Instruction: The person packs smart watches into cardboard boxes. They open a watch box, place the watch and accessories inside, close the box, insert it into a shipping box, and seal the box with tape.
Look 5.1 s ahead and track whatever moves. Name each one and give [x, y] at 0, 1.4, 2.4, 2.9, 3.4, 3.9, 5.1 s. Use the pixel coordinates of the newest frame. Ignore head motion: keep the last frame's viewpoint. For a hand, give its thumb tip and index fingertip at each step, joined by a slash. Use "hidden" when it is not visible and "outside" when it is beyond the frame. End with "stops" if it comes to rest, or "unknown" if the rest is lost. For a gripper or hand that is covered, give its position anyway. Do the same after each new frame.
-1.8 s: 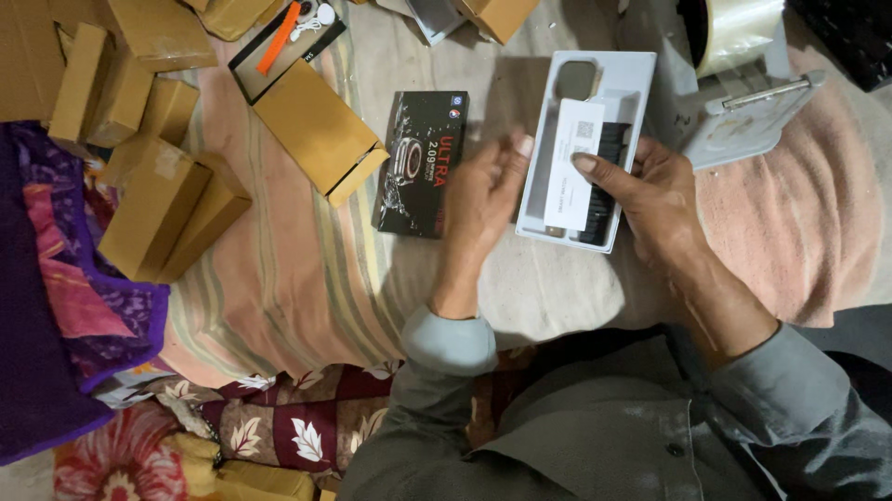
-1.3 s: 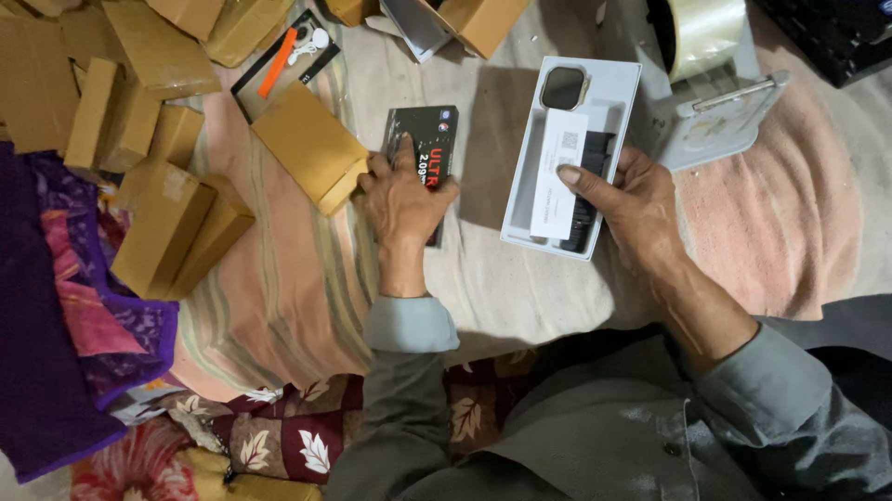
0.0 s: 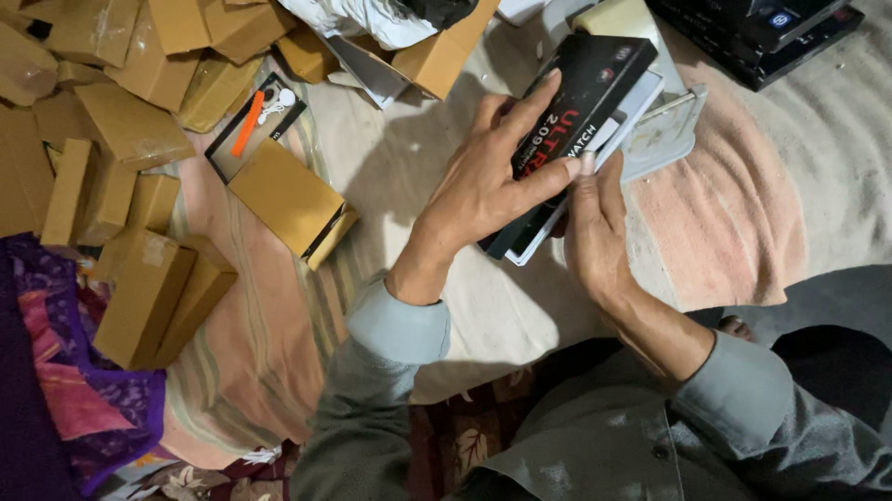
black ULTRA watch box lid: [564, 139] [517, 177] [477, 143] stops
brown cardboard shipping box: [288, 199] [288, 199] [288, 199] [311, 185] [315, 172] [360, 244] [510, 219]
left hand: [569, 177]/[547, 77] [487, 227]/[526, 163] [403, 201]/[376, 180] [313, 211]/[308, 201] [367, 223]/[357, 129] [444, 254]/[379, 170] [532, 164]/[550, 157]
right hand: [585, 163]/[580, 132] [559, 165]/[528, 163] [538, 207]/[561, 170] [522, 215]/[511, 190] [530, 206]/[522, 199] [471, 244]/[476, 204] [567, 169]/[556, 174]

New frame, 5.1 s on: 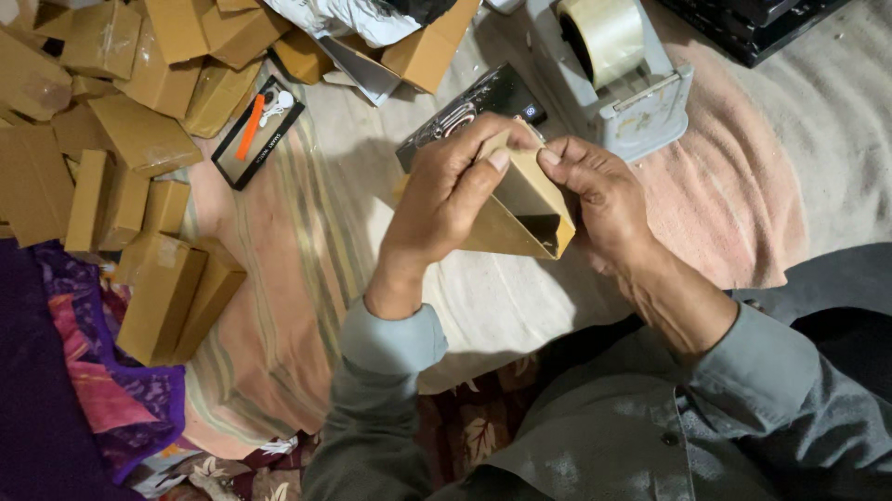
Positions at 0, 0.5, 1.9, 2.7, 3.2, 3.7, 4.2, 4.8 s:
black ULTRA watch box lid: [471, 118] [471, 118] [470, 136] [636, 154] [502, 147] hidden hidden hidden
brown cardboard shipping box: [488, 202] [446, 194] [393, 220] [444, 186] [451, 178] [443, 185] [453, 187] [450, 188]
left hand: [502, 144]/[523, 138] [410, 122]/[447, 150] [337, 178]/[383, 184] [472, 65]/[488, 102] [473, 59]/[485, 88] [494, 91]/[491, 98] [446, 179]/[410, 166] [507, 133]/[494, 118]
right hand: [550, 152]/[540, 158] [525, 221]/[503, 214] [496, 124]/[530, 89] [726, 142]/[744, 118] [488, 187]/[524, 123] [502, 189]/[510, 158] [520, 191]/[533, 162] [510, 206]/[532, 171]

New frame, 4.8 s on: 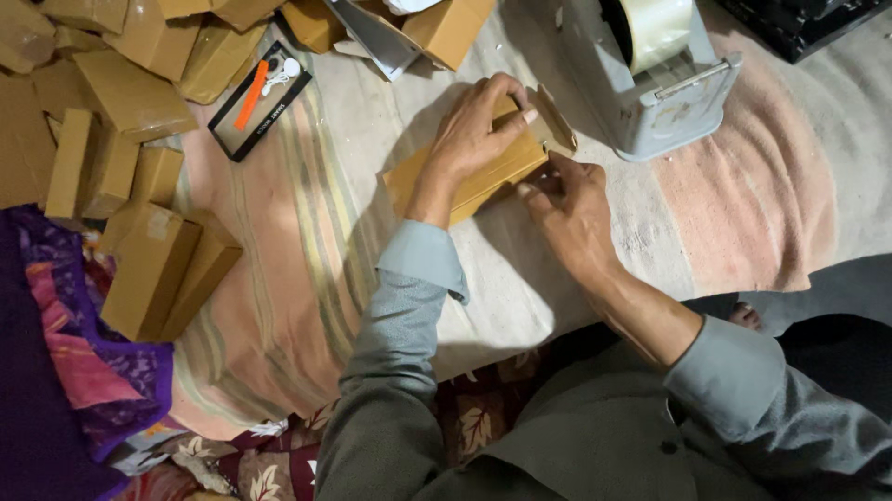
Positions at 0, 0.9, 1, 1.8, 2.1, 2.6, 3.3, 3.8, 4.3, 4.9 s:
brown cardboard shipping box: [467, 167] [457, 177] [454, 181] [471, 185] [464, 175] [475, 173] [537, 176] [533, 176] [535, 180] [528, 184]
strip of clear tape: hidden hidden hidden hidden hidden hidden hidden hidden [670, 74] [687, 90]
left hand: [528, 112]/[515, 96] [535, 130]/[512, 111] [534, 189]/[511, 115] [526, 219]/[532, 134] [527, 203]/[529, 127] [530, 200]/[553, 138] [619, 213]/[620, 147] [632, 205]/[620, 188] [629, 203]/[657, 146] [630, 202]/[639, 180]
right hand: [528, 190]/[552, 154] [539, 164]/[543, 160] [537, 165]/[543, 162] [560, 157]/[551, 149] [541, 162]/[551, 128] [530, 216]/[562, 155] [691, 72]/[711, 86] [681, 53]/[688, 56] [673, 47]/[696, 54] [713, 88]/[718, 104]

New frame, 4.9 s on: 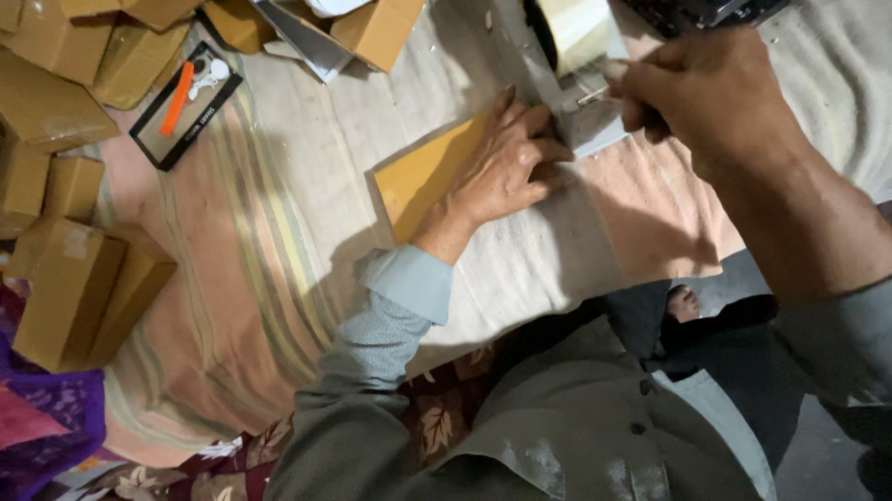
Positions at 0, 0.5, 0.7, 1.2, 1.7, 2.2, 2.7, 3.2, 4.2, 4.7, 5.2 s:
brown cardboard shipping box: [463, 173] [463, 170] [465, 171] [465, 164] [459, 175] [333, 128] [409, 138] [418, 142] [369, 148] [397, 155] [416, 148]
strip of clear tape: [596, 75] [611, 109] [612, 115] [582, 158] [608, 216] [498, 185] [427, 144] [418, 132] hidden hidden hidden
left hand: [559, 185]/[565, 164] [561, 188]/[552, 169] [559, 192]/[547, 176] [567, 186]/[558, 164] [520, 205]/[522, 131] [406, 119]/[308, 117] [429, 153]/[376, 130] [424, 186]/[381, 134] [372, 112]/[335, 100] [325, 154]/[325, 166] [383, 147]/[360, 140]
right hand: [618, 72]/[625, 88] [634, 116]/[630, 138] [633, 108]/[632, 134] [613, 149]/[615, 159] [628, 212]/[638, 175] [493, 206]/[490, 136] [436, 152]/[448, 74] [440, 143]/[462, 65] [438, 156]/[470, 103] [444, 164]/[474, 112] [404, 157]/[441, 90]

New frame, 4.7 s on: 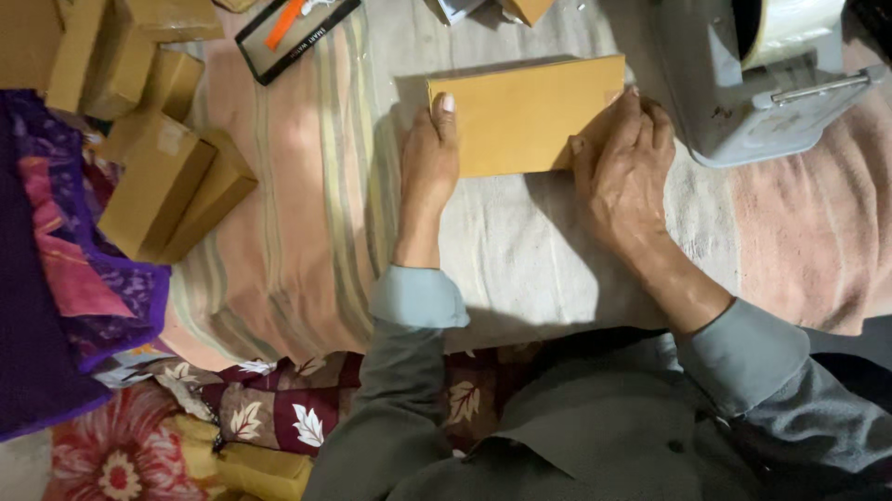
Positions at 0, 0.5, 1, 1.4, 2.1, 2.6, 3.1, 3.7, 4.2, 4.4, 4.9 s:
brown cardboard shipping box: [527, 117] [547, 113] [554, 138] [557, 140] [571, 143] [557, 145] [559, 135] [558, 149] [562, 151] [558, 145] [551, 150]
left hand: [449, 100]/[439, 112] [510, 104]/[485, 91] [483, 99]/[463, 103] [526, 118]/[500, 114] [543, 89]/[535, 87] [546, 97]/[526, 105] [538, 121]/[512, 96] [533, 114]/[516, 121] [531, 123]/[512, 129] [528, 119]/[510, 126] [522, 113]/[507, 131]
right hand: [581, 140]/[637, 87] [532, 121]/[599, 51] [528, 114]/[591, 82] [545, 104]/[586, 80] [548, 99]/[573, 92] [552, 100]/[583, 95] [557, 115]/[583, 95] [549, 125]/[581, 102] [557, 133]/[586, 116] [571, 116]/[586, 113] [533, 129]/[556, 117]

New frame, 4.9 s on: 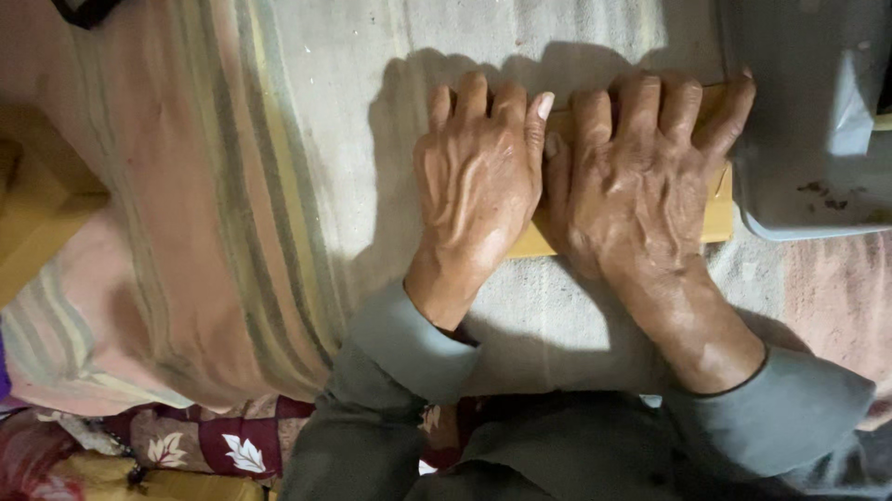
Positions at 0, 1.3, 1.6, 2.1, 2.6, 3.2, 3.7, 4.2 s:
brown cardboard shipping box: [585, 177] [593, 177] [587, 170] [580, 172] [571, 191] [577, 175] [560, 179] [574, 181]
left hand: [545, 107]/[512, 121] [561, 116]/[513, 117] [577, 202]/[534, 87] [525, 238]/[496, 169] [500, 178]/[474, 120] [544, 147]/[483, 132] [522, 153]/[467, 102] [491, 180]/[413, 150]
right hand: [562, 142]/[599, 122] [607, 123]/[617, 110] [617, 124]/[638, 90] [614, 231]/[638, 143] [549, 187]/[576, 128] [587, 152]/[654, 54] [548, 141]/[605, 101] [636, 170]/[716, 109]

